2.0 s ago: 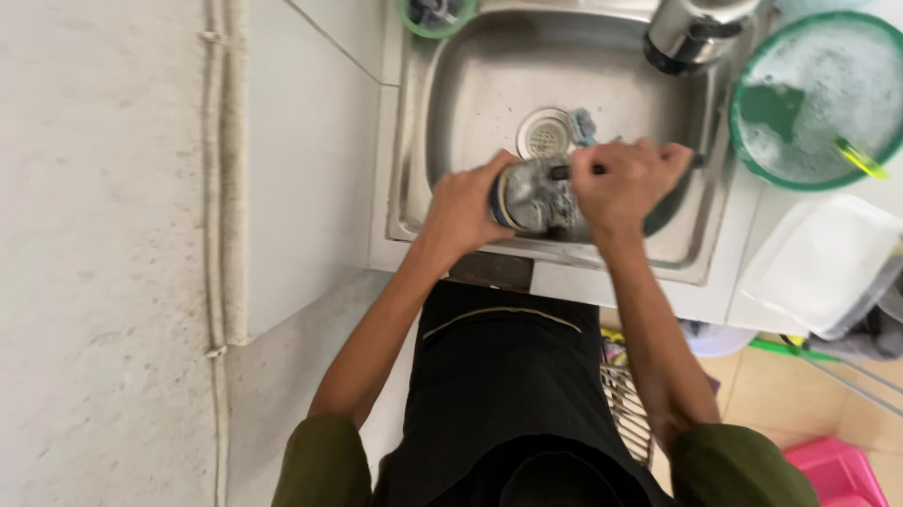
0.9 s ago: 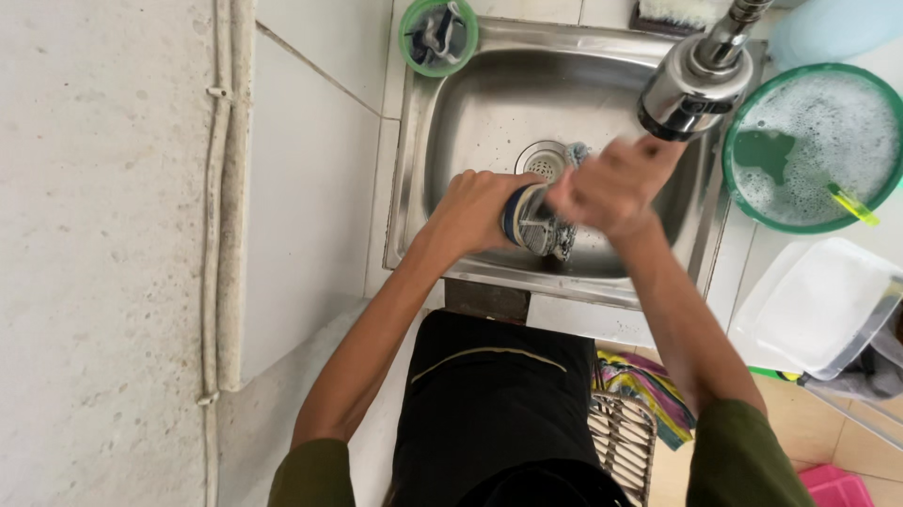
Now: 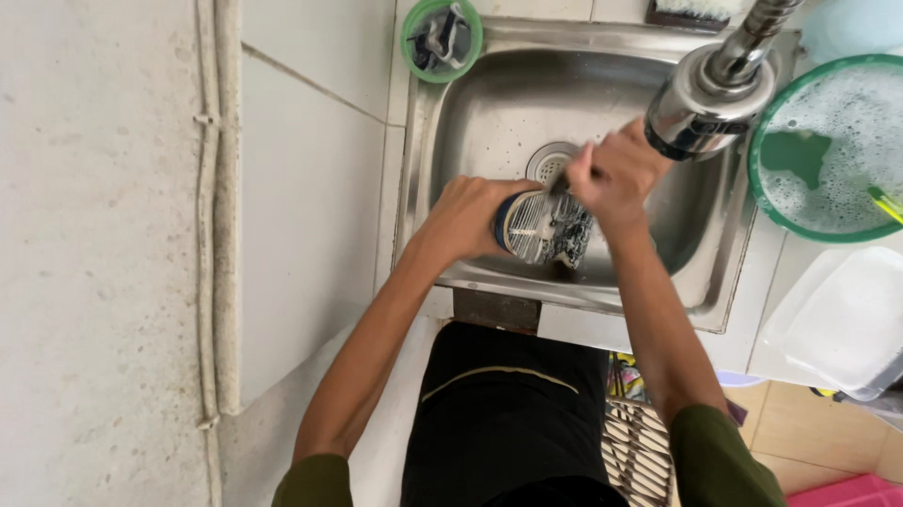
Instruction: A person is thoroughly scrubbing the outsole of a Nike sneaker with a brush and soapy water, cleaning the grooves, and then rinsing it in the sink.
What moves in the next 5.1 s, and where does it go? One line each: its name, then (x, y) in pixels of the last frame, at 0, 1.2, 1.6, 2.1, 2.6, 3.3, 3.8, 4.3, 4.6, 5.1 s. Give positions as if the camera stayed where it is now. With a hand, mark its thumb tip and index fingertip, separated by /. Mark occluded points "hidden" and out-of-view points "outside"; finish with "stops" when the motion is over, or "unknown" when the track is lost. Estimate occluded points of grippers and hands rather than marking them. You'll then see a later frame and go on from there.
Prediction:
navy sneaker with dark grooved sole: (546, 227) (551, 241) (546, 240) (517, 216) (517, 209) (514, 225) (520, 239) (516, 213) (516, 207) (519, 205)
black-handled scrub brush: (594, 169) (590, 141) (595, 151) (560, 200) (554, 205) (565, 208) (561, 235) (545, 255) (557, 205) (553, 272)
left hand: (512, 260)/(544, 196) (520, 266)/(544, 203) (514, 269)/(547, 208) (497, 254)/(511, 189) (494, 251)/(506, 195) (495, 260)/(510, 194) (496, 270)/(518, 213) (484, 259)/(497, 196) (486, 255)/(501, 197) (492, 255)/(494, 187)
right hand: (587, 154)/(589, 194) (591, 126)/(595, 163) (590, 141)/(595, 178) (552, 204)/(544, 177) (546, 218)/(535, 193) (551, 213)/(545, 191) (550, 225)/(549, 199) (534, 251)/(531, 226) (537, 217)/(531, 189) (540, 266)/(536, 241)

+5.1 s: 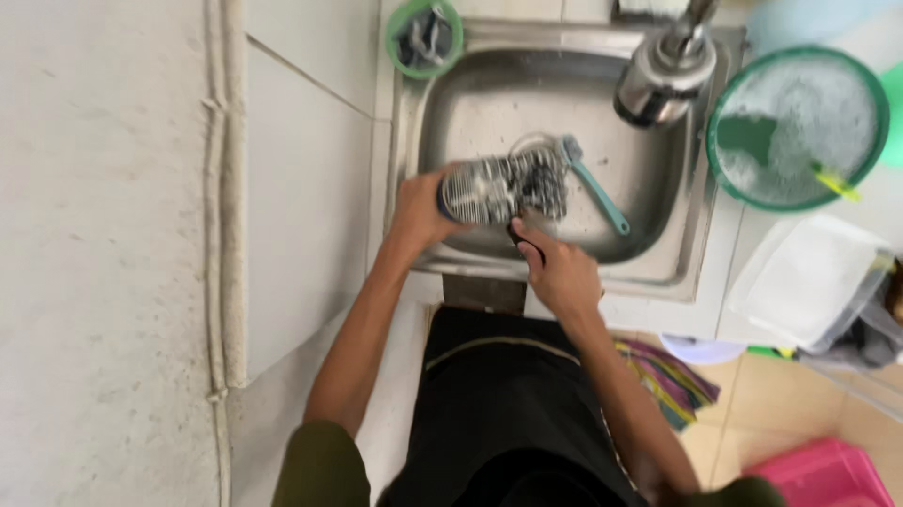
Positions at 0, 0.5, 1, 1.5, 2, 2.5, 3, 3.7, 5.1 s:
navy sneaker with dark grooved sole: (502, 189) (505, 181) (503, 203) (508, 206) (506, 210) (515, 227) (518, 214) (527, 214) (526, 225)
black-handled scrub brush: (536, 251) (529, 198) (545, 196) (540, 239) (527, 231) (539, 212) (561, 244) (563, 233) (568, 225)
left hand: (478, 237)/(478, 172) (485, 235)/(476, 175) (483, 247)/(486, 184) (470, 246)/(488, 185) (473, 252)/(478, 192) (478, 265)/(499, 209) (483, 257)/(480, 198) (484, 261)/(489, 210) (487, 268)/(498, 208)
right hand: (524, 245)/(519, 222) (527, 210)/(520, 185) (526, 196)/(526, 174) (534, 235)/(531, 218) (525, 240)/(523, 212) (537, 221)/(536, 194) (551, 252)/(544, 230) (552, 239)/(550, 218) (561, 229)/(557, 209)

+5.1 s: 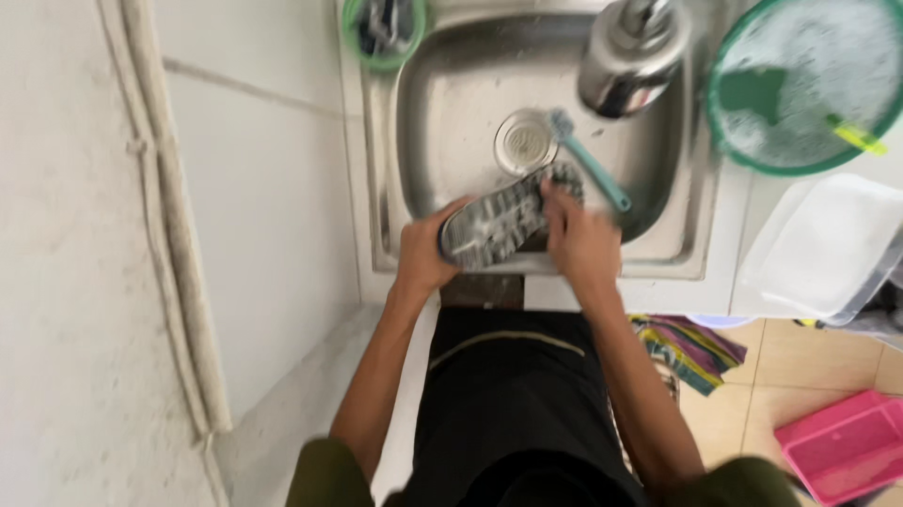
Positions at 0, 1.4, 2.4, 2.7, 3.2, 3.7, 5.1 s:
navy sneaker with dark grooved sole: (509, 217) (523, 231) (518, 233) (517, 236) (480, 268) (465, 299) (476, 303)
black-handled scrub brush: (556, 211) (602, 205) (568, 219) (573, 176) (577, 195) (530, 235) (551, 250)
left hand: (475, 266)/(478, 203) (491, 279)/(494, 219) (490, 279)/(488, 222) (493, 281)/(489, 223) (460, 324)/(442, 271) (454, 347)/(426, 308) (471, 346)/(440, 320)
right hand: (548, 217)/(542, 194) (587, 217)/(580, 200) (569, 229)/(561, 210) (572, 193)/(561, 173) (568, 213)/(557, 190) (524, 252)/(514, 244) (539, 258)/(531, 244)

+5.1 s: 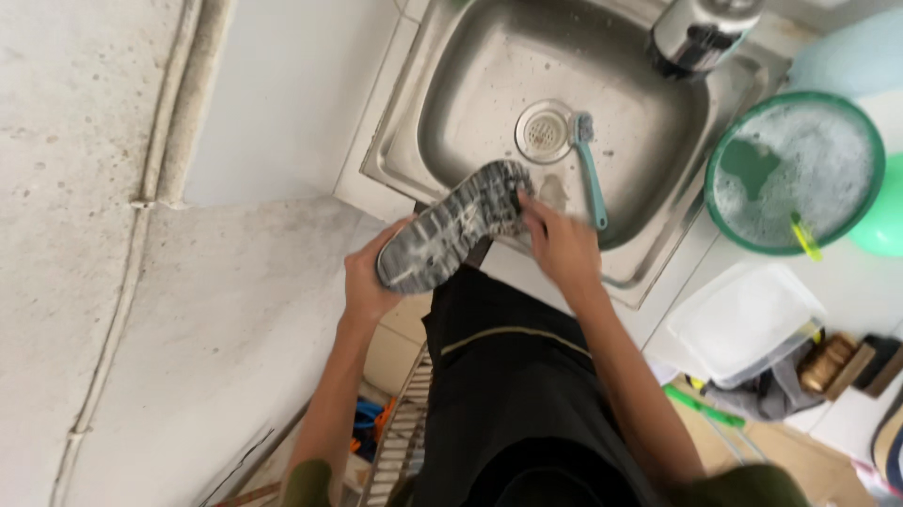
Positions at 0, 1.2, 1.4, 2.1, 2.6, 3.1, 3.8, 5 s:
navy sneaker with dark grooved sole: (454, 225) (459, 228) (457, 233) (459, 232) (461, 228) (468, 241) (464, 228) (449, 233)
black-handled scrub brush: (538, 218) (556, 223) (523, 155) (557, 229) (563, 201) (558, 171) (536, 159) (568, 195)
left hand: (431, 262)/(416, 223) (431, 281)/(412, 246) (428, 283)/(411, 249) (430, 280)/(410, 248) (429, 278)/(411, 246) (427, 273)/(419, 244) (415, 267)/(413, 238) (371, 268)/(389, 248)
right hand: (525, 219)/(522, 206) (553, 229)/(547, 218) (524, 171)/(512, 153) (554, 230)/(542, 216) (549, 207)/(541, 195) (555, 181)/(543, 162) (544, 175)/(532, 157) (567, 205)/(556, 191)

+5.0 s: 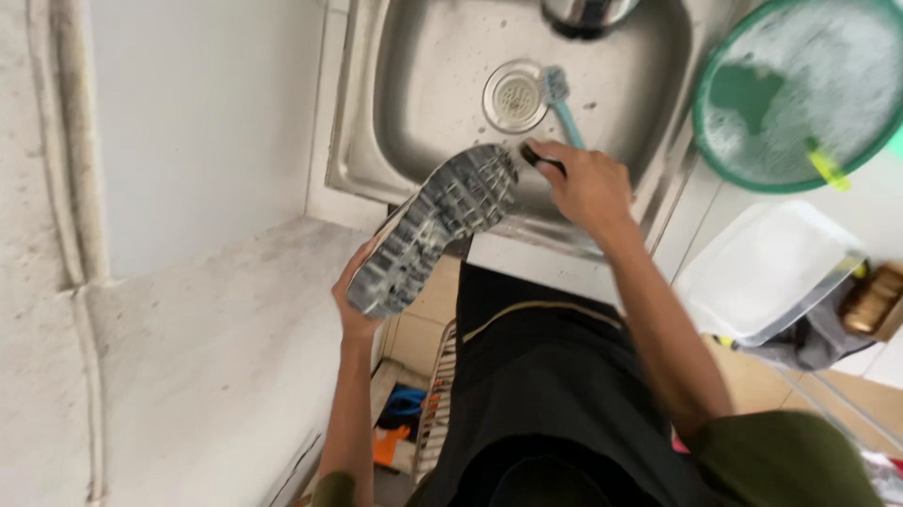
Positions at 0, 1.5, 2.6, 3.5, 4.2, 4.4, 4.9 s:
navy sneaker with dark grooved sole: (433, 228) (433, 208) (418, 244) (424, 265) (416, 255) (401, 261) (403, 268)
black-handled scrub brush: (550, 165) (561, 191) (504, 153) (516, 146) (538, 145) (485, 172) (497, 179)
left hand: (360, 280)/(373, 256) (392, 303)/(386, 267) (419, 301)/(387, 260) (430, 314)/(358, 290) (400, 317)/(364, 287) (395, 322)/(355, 283) (396, 325)/(357, 288)
right hand: (551, 176)/(537, 162) (558, 202)/(552, 194) (499, 150)/(506, 174) (507, 139)/(514, 153) (511, 144)/(520, 159) (476, 176)/(481, 194) (483, 174)/(491, 190)

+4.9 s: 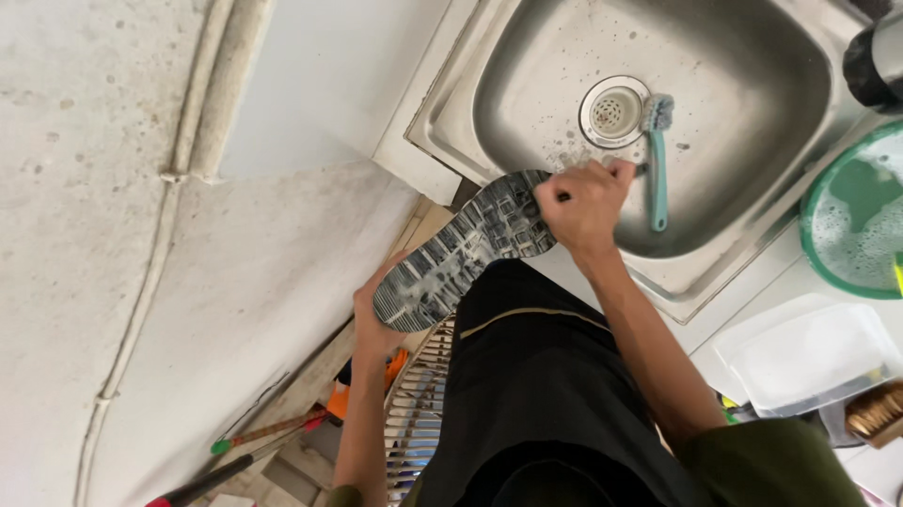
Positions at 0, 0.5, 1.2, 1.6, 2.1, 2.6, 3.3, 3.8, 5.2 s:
navy sneaker with dark grooved sole: (464, 249) (475, 242) (469, 247) (463, 250) (468, 236) (474, 234) (465, 231) (465, 228) (469, 224)
black-handled scrub brush: (578, 190) (602, 181) (557, 189) (556, 184) (586, 167) (604, 168) (607, 166) (604, 165) (618, 163)
left hand: (440, 304)/(412, 255) (448, 308)/(423, 255) (445, 306)/(428, 244) (439, 307)/(423, 242) (431, 302)/(412, 249) (434, 307)/(413, 255) (427, 283)/(413, 249) (432, 290)/(424, 264) (444, 272)/(442, 254)
right hand: (565, 181)/(568, 199) (578, 177)/(587, 200) (554, 171)/(551, 203) (546, 174)/(542, 197) (568, 162)/(568, 182) (581, 167)/(580, 191) (589, 159)/(590, 179) (584, 166)/(587, 189) (603, 155)/(604, 185)

